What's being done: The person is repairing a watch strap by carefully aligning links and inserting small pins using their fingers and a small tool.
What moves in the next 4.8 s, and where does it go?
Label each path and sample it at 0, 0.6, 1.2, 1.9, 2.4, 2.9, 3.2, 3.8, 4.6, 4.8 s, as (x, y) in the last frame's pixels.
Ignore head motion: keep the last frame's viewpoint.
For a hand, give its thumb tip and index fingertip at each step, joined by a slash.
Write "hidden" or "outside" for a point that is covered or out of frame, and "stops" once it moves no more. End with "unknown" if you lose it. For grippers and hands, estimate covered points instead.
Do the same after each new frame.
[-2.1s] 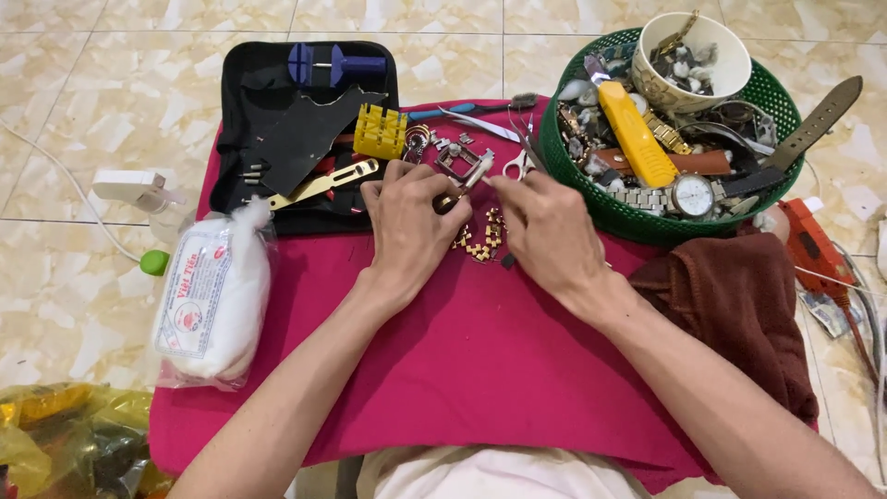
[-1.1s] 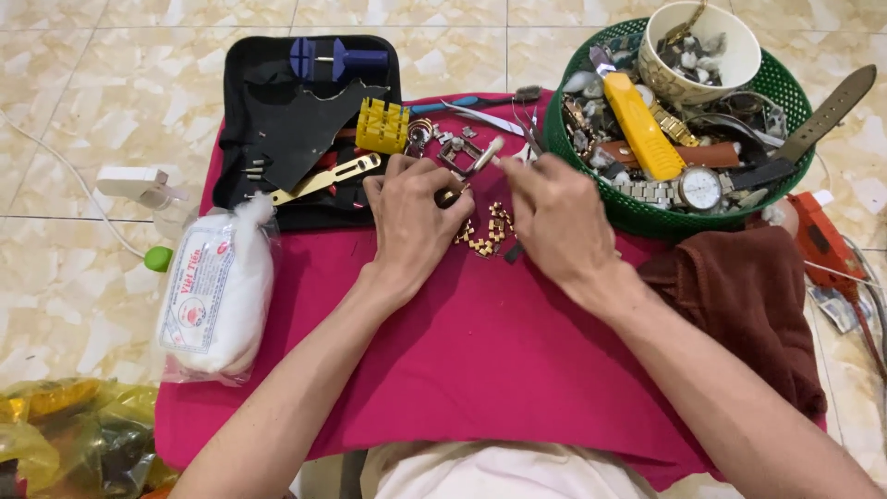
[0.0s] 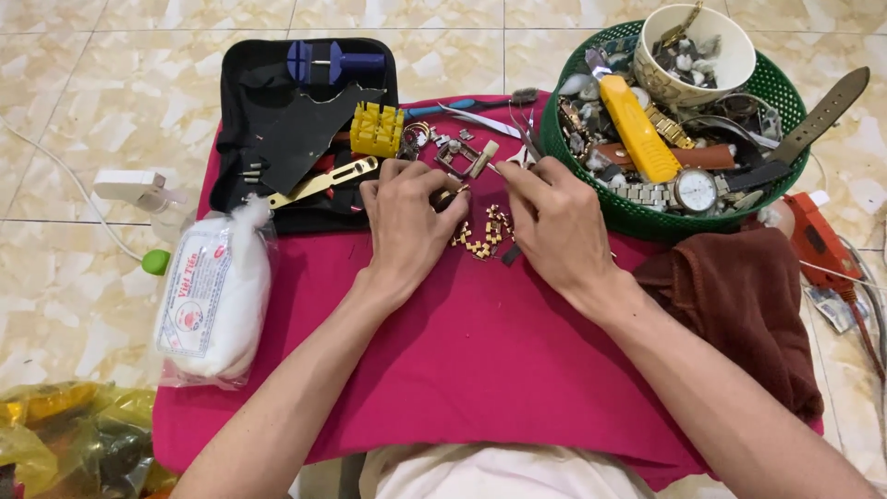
small cotton wad: (486, 154) (486, 156) (485, 143) (481, 149) (485, 136) (478, 159) (477, 148) (487, 135) (475, 154) (470, 165)
right hand: (515, 180)/(494, 170) (517, 184)/(504, 180) (519, 172)/(501, 173) (511, 178)/(495, 183) (518, 165)/(505, 177) (511, 187)/(496, 192) (516, 170)/(497, 168) (521, 166)/(498, 163) (508, 183)/(503, 206) (507, 191)/(489, 196)

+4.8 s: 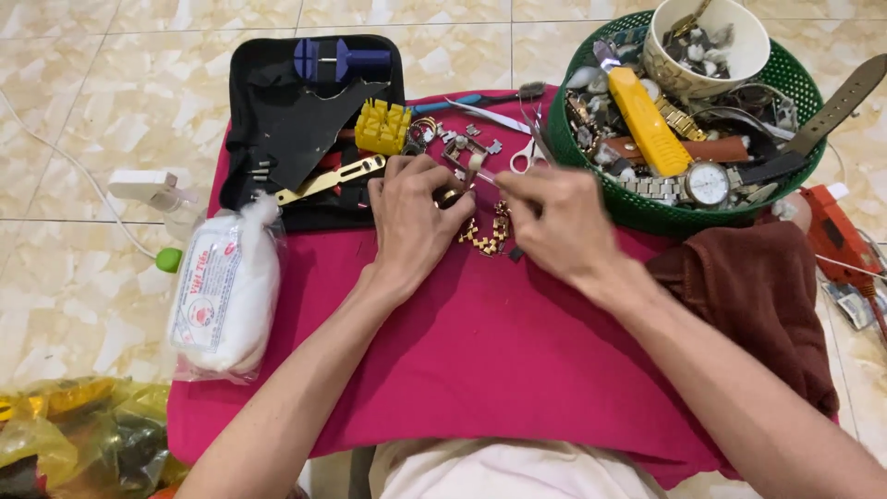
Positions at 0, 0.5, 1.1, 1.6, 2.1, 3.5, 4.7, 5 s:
thin metal tweezers: (489, 177) (513, 145) (512, 156) (508, 154) (487, 181) (491, 177) (502, 158) (507, 156)
small cotton wad: (475, 161) (503, 122) (492, 133) (491, 133) (472, 168) (480, 160) (487, 138) (490, 134)
right hand: (512, 187)/(494, 192) (530, 157)/(512, 152) (521, 163)/(505, 176) (525, 165)/(504, 166) (512, 190)/(492, 197) (515, 190)/(496, 189) (519, 167)/(499, 173) (522, 168)/(503, 172)

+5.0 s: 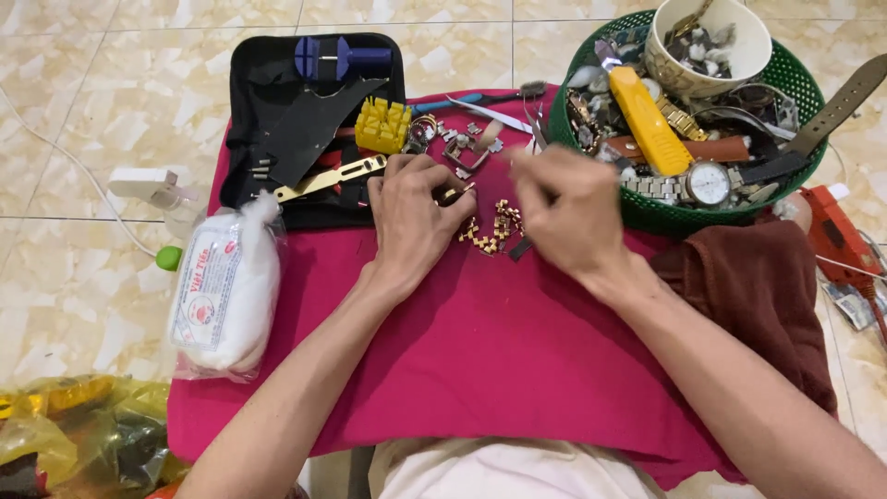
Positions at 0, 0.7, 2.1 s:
thin metal tweezers: (507, 155) (504, 156) (489, 183)
small cotton wad: (491, 133) (493, 137) (478, 165)
right hand: (522, 167)/(503, 172) (523, 168)/(503, 166) (513, 200)/(494, 177)

